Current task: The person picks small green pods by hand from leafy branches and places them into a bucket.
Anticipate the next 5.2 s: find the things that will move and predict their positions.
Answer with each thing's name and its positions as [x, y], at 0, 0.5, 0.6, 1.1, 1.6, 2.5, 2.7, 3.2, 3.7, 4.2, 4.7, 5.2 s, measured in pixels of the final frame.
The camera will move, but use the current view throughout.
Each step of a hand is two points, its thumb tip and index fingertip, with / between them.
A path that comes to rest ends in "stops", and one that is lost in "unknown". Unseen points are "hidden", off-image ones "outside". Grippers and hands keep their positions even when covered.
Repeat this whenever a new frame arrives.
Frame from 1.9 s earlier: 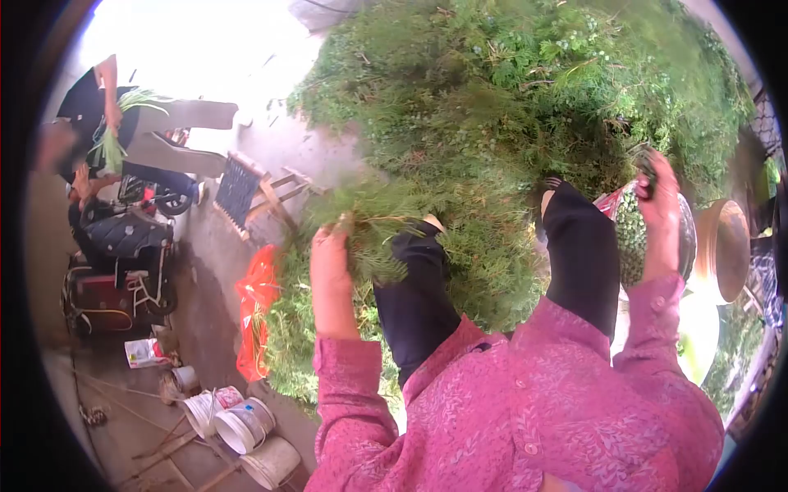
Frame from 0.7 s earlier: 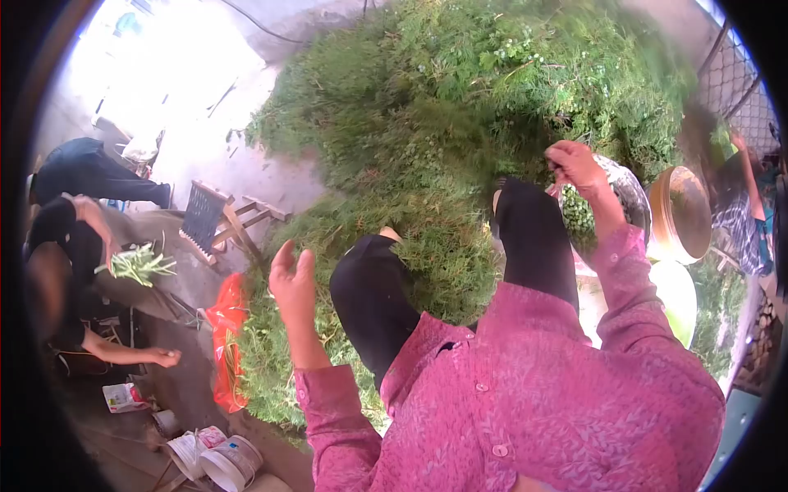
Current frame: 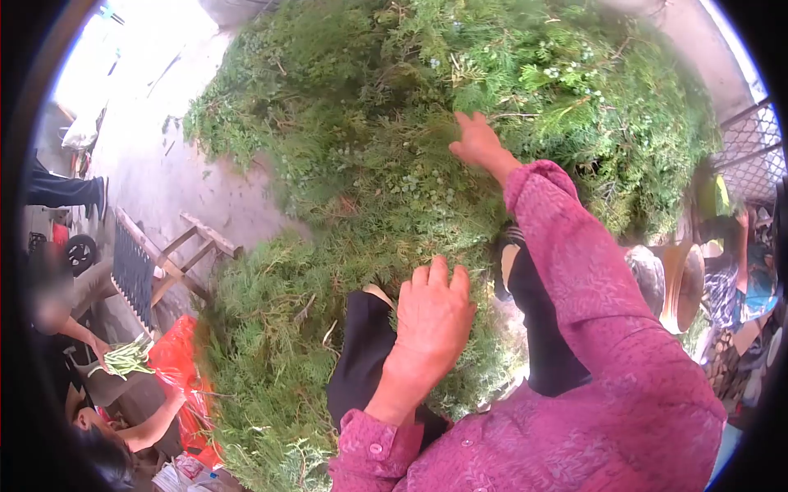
leafy cypress sprig: [446, 150] [454, 154] [462, 157] [529, 332] [453, 485] outside outside outside outside outside outside outside
left hand: [467, 306]/[459, 272] [438, 299]/[426, 276] [437, 307]/[424, 289] [500, 410]/[485, 365] outside/[459, 490] outside outside outside outside outside outside outside
right hand: [454, 142]/[461, 118] [480, 152]/[480, 150] [498, 159]/[500, 154] [557, 352]/[560, 350] [501, 483]/[494, 477] [569, 462]/[556, 462] outside outside outside outside outside/[481, 491] outside

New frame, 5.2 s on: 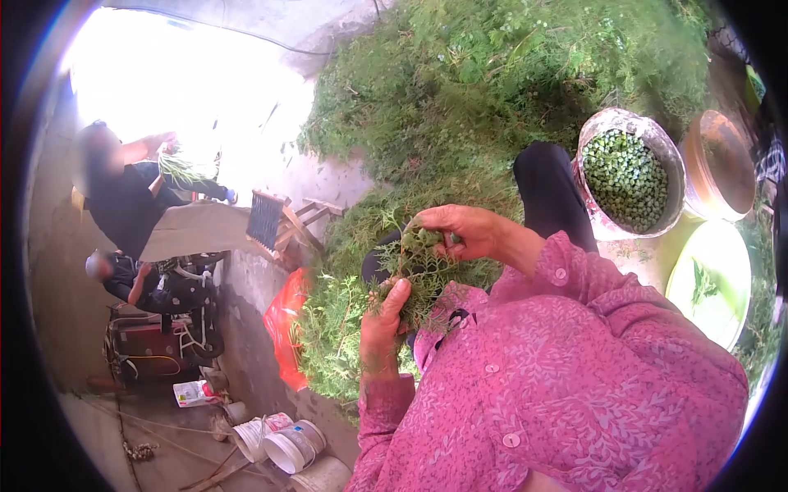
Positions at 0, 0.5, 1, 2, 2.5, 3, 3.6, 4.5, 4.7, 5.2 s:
leafy cypress sprig: [412, 264] [414, 272] [412, 278] [424, 257] [363, 243] [372, 228] [378, 240] [400, 263] [403, 267] [376, 261]
left hand: [402, 279]/[409, 278] [399, 287]/[404, 284] [404, 292]/[409, 288] [417, 268]/[421, 271] [354, 236]/[368, 248] [409, 222]/[396, 233] [391, 257]/[386, 234] [418, 275]/[410, 262] [421, 276]/[414, 262] [381, 273]/[383, 272]
right hand: [422, 224]/[413, 228] [441, 222]/[438, 219] [424, 243]/[410, 241] [458, 194]/[465, 190] [630, 157]/[632, 147] [394, 312]/[388, 294] [408, 231]/[408, 231] [423, 249]/[403, 203] [424, 250]/[410, 232] [448, 179]/[433, 181]

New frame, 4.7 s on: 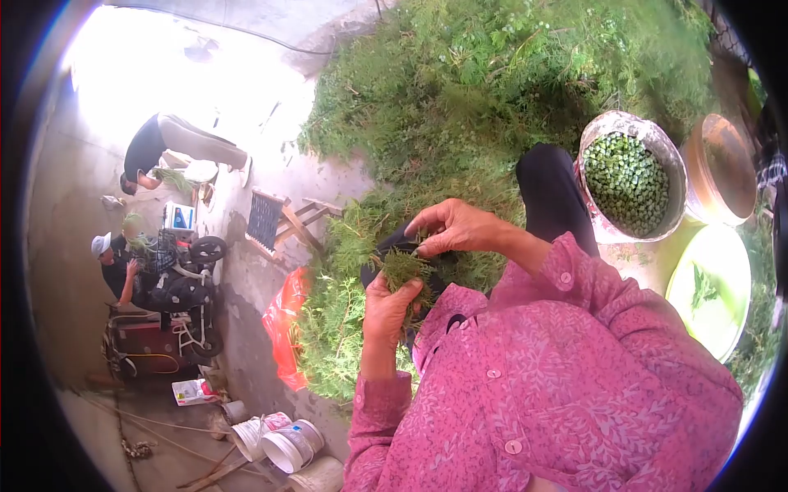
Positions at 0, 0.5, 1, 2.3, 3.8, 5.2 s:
leafy cypress sprig: [401, 271] [374, 264] [392, 258] [311, 311] hidden hidden
left hand: [420, 280]/[413, 266] [380, 276]/[381, 275] [404, 274]/[407, 270] [313, 334]/[308, 329] [427, 133]/[416, 121] [409, 111]/[401, 104]
right hand: [423, 254]/[409, 236] [448, 182]/[433, 185] [402, 265]/[400, 248] [549, 96]/[548, 96] [459, 180]/[461, 177] [423, 179]/[428, 182]

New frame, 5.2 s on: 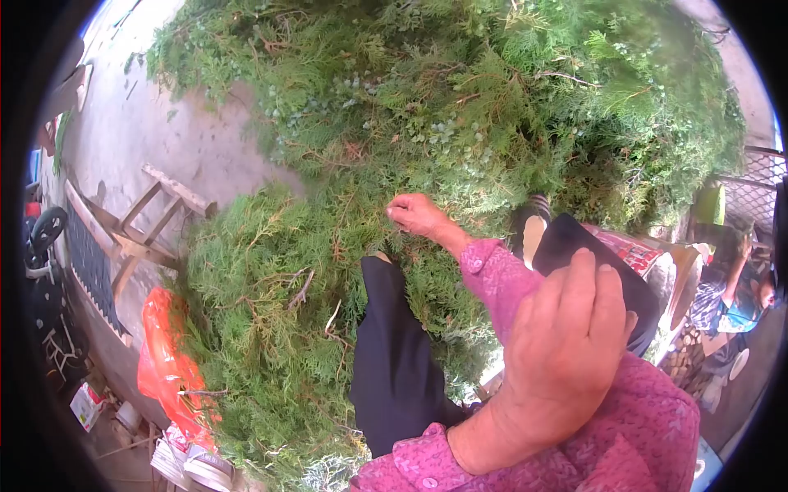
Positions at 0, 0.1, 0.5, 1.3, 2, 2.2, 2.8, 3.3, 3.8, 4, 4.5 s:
broad leafy cypress branch: [490, 101] [490, 101] [490, 95] [578, 164] [688, 257] [655, 241] [543, 243] [510, 270] [448, 266] [482, 295] [430, 269]
left hand: [623, 315]/[613, 267] [626, 313]/[616, 264] [632, 316]/[618, 269] [607, 350]/[579, 316] [634, 347]/[647, 276] [613, 320]/[618, 284] [599, 314]/[587, 281] [594, 315]/[574, 289] [499, 292]/[461, 256] [530, 300]/[495, 261] [429, 333]/[383, 266]
right hand: [386, 214]/[390, 216] [399, 201]/[401, 203] [495, 106]/[507, 109] [609, 239]/[601, 230] [714, 301]/[703, 285] [706, 286]/[688, 271] [612, 311]/[609, 290] [578, 333]/[574, 308] [598, 374]/[591, 348] [562, 392]/[567, 374] [651, 357]/[631, 347]

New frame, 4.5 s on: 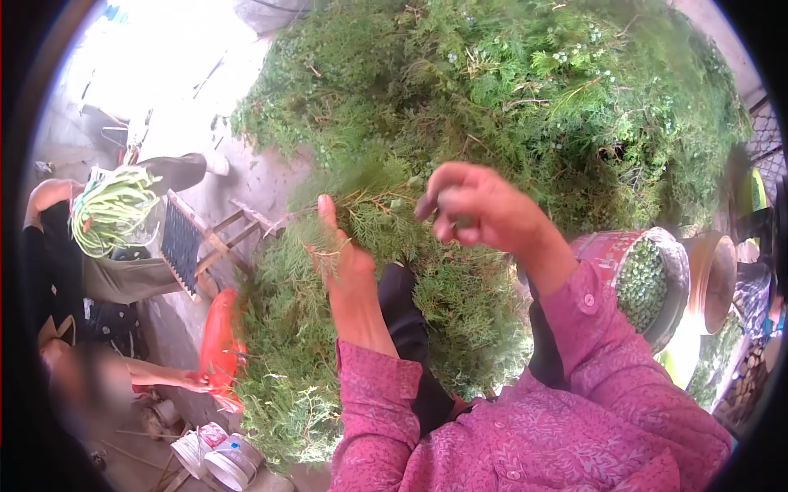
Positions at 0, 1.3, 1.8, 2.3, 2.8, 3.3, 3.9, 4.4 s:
broad leafy cypress branch: [363, 209] [361, 200] [368, 194] [351, 205] [363, 205] [356, 211] [346, 204] [342, 210]
handful of small green pods: [461, 221] [466, 213] [455, 229] [444, 244] [427, 244] [412, 244] [409, 255] [392, 249]
left hand: [323, 196]/[325, 189] [324, 194]/[329, 190] [345, 189]/[353, 186] [314, 203]/[324, 201] [329, 195]/[340, 195] [325, 198]/[339, 195] [316, 195]/[328, 187] [305, 202]/[316, 195]
right hand: [439, 205]/[429, 205] [443, 189]/[436, 187] [406, 211]/[406, 217] [435, 231]/[422, 223] [397, 204]/[393, 202] [391, 222]/[387, 218] [399, 226]/[393, 233] [403, 198]/[377, 227]

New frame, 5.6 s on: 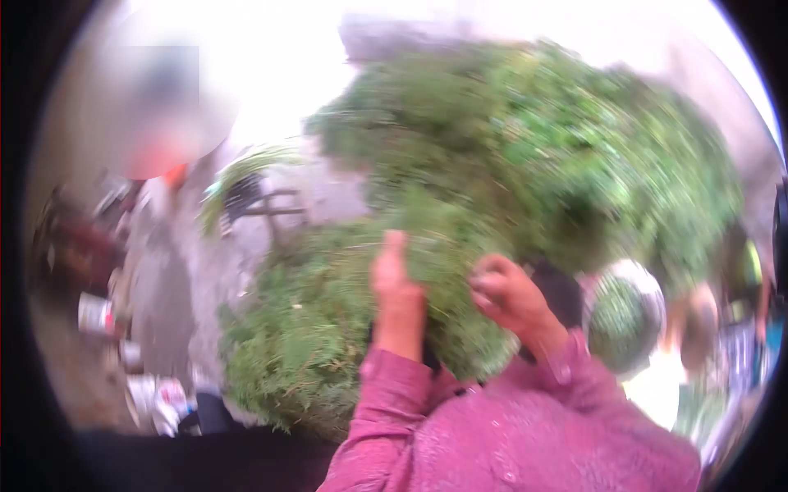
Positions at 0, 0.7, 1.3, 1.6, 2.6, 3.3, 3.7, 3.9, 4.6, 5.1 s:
broad leafy cypress branch: [425, 246] [409, 347] [415, 377] [389, 359] [329, 393] [367, 385] [394, 380] [393, 379] [296, 415] hidden
left hand: [392, 235]/[402, 241] [381, 331]/[384, 315] [411, 360]/[393, 337] [382, 346]/[368, 331] [318, 411]/[328, 396] [336, 403]/[352, 384] [342, 375]/[374, 361] [348, 378]/[382, 355] [275, 405]/[287, 390] [273, 394]/[250, 387]
right hand: [480, 281]/[481, 273] [640, 320]/[641, 313] [464, 414]/[461, 401] [501, 436]/[488, 433] [602, 356]/[606, 340] [530, 402]/[537, 379] [419, 437]/[420, 411] [419, 431]/[418, 408] [638, 321]/[640, 314] [624, 308]/[624, 303]

